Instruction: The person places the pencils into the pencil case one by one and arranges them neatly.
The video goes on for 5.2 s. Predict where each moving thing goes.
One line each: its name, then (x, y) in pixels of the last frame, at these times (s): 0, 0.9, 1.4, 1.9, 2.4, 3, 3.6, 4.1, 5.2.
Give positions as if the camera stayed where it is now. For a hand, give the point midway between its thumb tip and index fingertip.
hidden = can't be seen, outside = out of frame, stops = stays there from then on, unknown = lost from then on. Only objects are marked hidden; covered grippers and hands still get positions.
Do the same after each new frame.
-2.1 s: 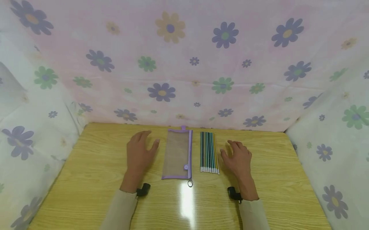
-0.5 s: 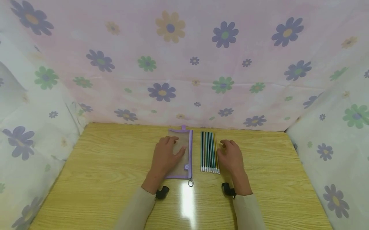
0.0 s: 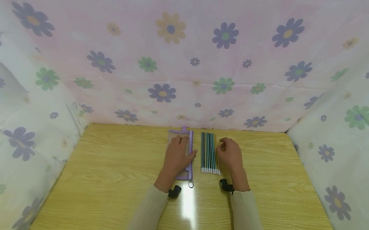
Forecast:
yellow striped pencil: (217, 154) (217, 154) (217, 154) (218, 154) (218, 154) (218, 155) (211, 154) (204, 154) (195, 155)
right hand: (215, 144) (215, 151) (216, 152) (215, 156) (214, 156) (213, 155) (207, 154) (201, 154) (192, 152)

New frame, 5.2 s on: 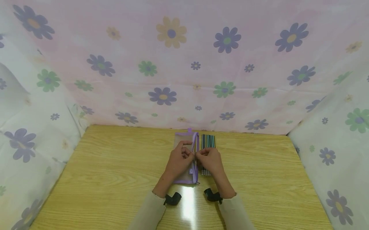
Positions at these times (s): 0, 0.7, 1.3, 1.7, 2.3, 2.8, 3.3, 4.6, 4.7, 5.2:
yellow striped pencil: (216, 156) (216, 156) (216, 156) (216, 156) (216, 156) (218, 156) (219, 158) (206, 156) (205, 156) (200, 156)
right hand: (193, 155) (196, 154) (206, 151) (213, 152) (213, 154) (214, 158) (215, 159) (202, 157) (201, 157) (196, 157)

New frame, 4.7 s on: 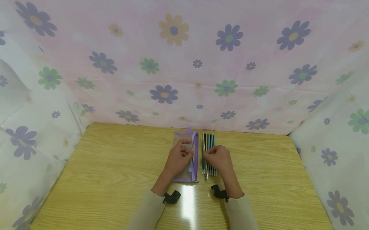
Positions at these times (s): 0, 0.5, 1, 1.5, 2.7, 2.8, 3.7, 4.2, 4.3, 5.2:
yellow striped pencil: (205, 155) (200, 155) (198, 156) (195, 157) hidden hidden hidden hidden hidden hidden
right hand: (202, 156) (197, 156) (194, 154) (193, 154) (209, 150) (210, 151) (212, 154) (212, 158) stops

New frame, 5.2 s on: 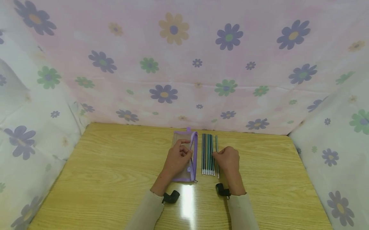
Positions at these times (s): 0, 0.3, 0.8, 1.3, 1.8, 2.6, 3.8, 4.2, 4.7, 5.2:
green striped pencil: (217, 156) (218, 155) (212, 156) (207, 156) (203, 156) (199, 155) (194, 157) hidden hidden hidden
right hand: (212, 157) (213, 157) (208, 156) (203, 156) (200, 156) (196, 155) (192, 153) (196, 152) (202, 150) (208, 150)

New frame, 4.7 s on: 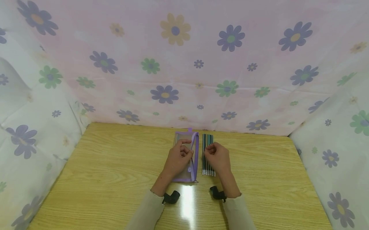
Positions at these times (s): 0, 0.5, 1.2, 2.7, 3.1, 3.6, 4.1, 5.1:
green striped pencil: (214, 155) (214, 155) (214, 155) (216, 157) (215, 157) (213, 156) (206, 157) (198, 158)
right hand: (202, 150) (208, 150) (210, 153) (212, 159) (211, 159) (208, 158) (202, 158) (195, 155)

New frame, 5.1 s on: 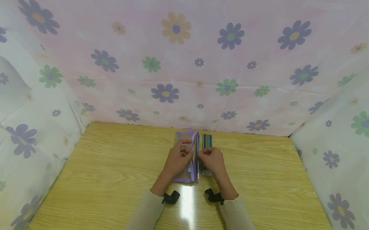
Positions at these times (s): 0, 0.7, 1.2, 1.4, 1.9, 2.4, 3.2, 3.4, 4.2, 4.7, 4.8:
right hand: (195, 155) (194, 153) (198, 152) (201, 151) (207, 151) (209, 152) (210, 155) (210, 157) stops

